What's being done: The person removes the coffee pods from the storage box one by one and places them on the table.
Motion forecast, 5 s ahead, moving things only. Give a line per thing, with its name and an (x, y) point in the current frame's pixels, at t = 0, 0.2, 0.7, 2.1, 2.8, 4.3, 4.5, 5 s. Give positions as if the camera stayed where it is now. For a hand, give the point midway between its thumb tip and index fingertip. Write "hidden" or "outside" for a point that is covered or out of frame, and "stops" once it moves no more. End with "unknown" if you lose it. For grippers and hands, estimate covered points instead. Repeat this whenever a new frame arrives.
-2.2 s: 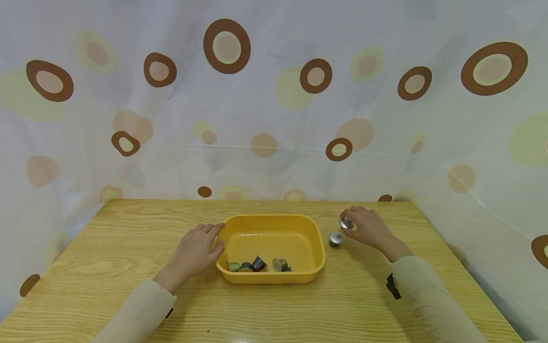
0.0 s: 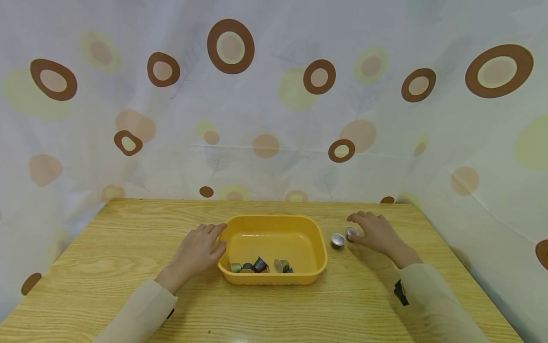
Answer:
right hand: (352, 226) (348, 225) (329, 225) (289, 251) (285, 259) (281, 263) (280, 262) (280, 257)

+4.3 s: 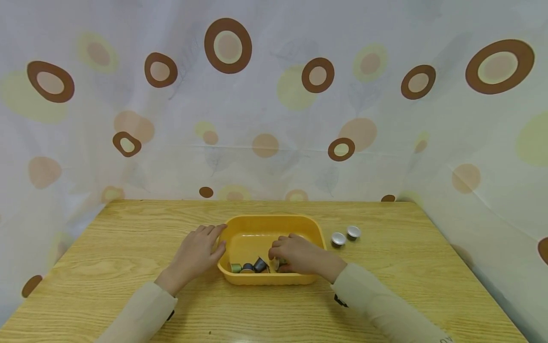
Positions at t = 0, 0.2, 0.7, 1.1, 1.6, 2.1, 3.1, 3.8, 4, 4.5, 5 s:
green coffee pod with silver lid: (279, 264) (278, 263) (277, 259) (277, 257) (281, 251) (287, 243) (310, 227) (332, 228) (337, 230) (351, 236) (354, 244)
right hand: (281, 263) (280, 262) (280, 257) (280, 254) (282, 248) (288, 241) (311, 227) (330, 227) (336, 229) (349, 235) (353, 243)

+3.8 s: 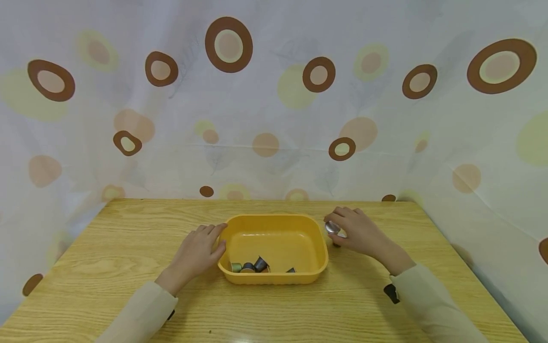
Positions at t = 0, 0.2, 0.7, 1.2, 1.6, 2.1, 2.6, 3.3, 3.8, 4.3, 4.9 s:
green coffee pod with silver lid: (332, 228) (338, 229) (352, 236) (355, 244) stops
right hand: (331, 227) (337, 229) (350, 235) (353, 243) (354, 246) (353, 247) (353, 246) (354, 243) (349, 236) (335, 233) (317, 237)

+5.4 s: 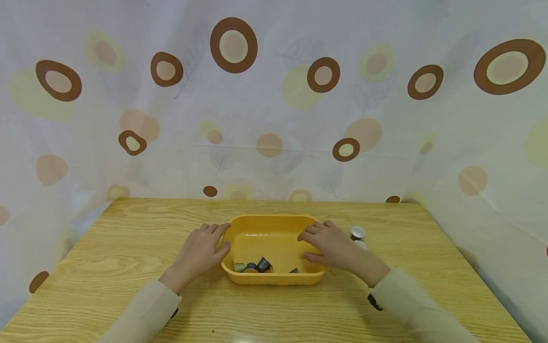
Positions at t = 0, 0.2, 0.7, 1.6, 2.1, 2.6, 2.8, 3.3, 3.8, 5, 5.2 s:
dark coffee pod with silver lid: (295, 271) (295, 271) (295, 271) (295, 271) (297, 266) (296, 265) (295, 265) (295, 265) (296, 262) (305, 245) (309, 240)
right hand: (305, 245) (302, 250) (298, 256) (297, 262) (297, 263) (300, 263) (300, 264) (300, 264) (301, 261) (305, 244) (308, 240)

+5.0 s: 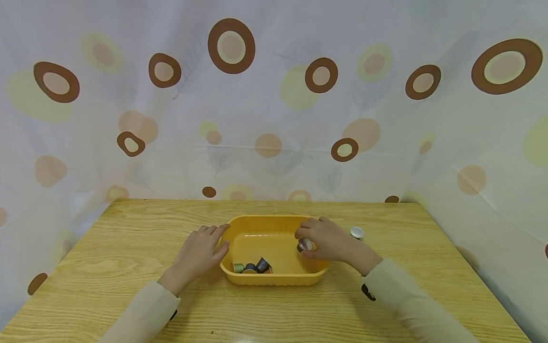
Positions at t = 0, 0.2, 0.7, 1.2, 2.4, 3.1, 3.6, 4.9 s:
dark coffee pod with silver lid: (304, 245) (307, 240) (320, 230) (337, 228) (340, 251) stops
right hand: (304, 244) (307, 240) (318, 230) (335, 228) (338, 251) (337, 253) (338, 254) (338, 248)

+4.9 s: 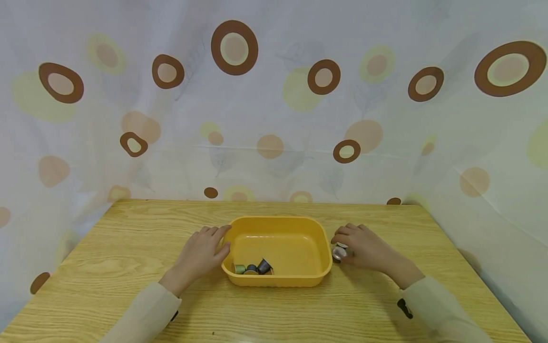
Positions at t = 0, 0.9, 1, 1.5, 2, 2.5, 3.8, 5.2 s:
right hand: (339, 249) (329, 237) (326, 237) (309, 244) (293, 252) (282, 257) (271, 262) (271, 263)

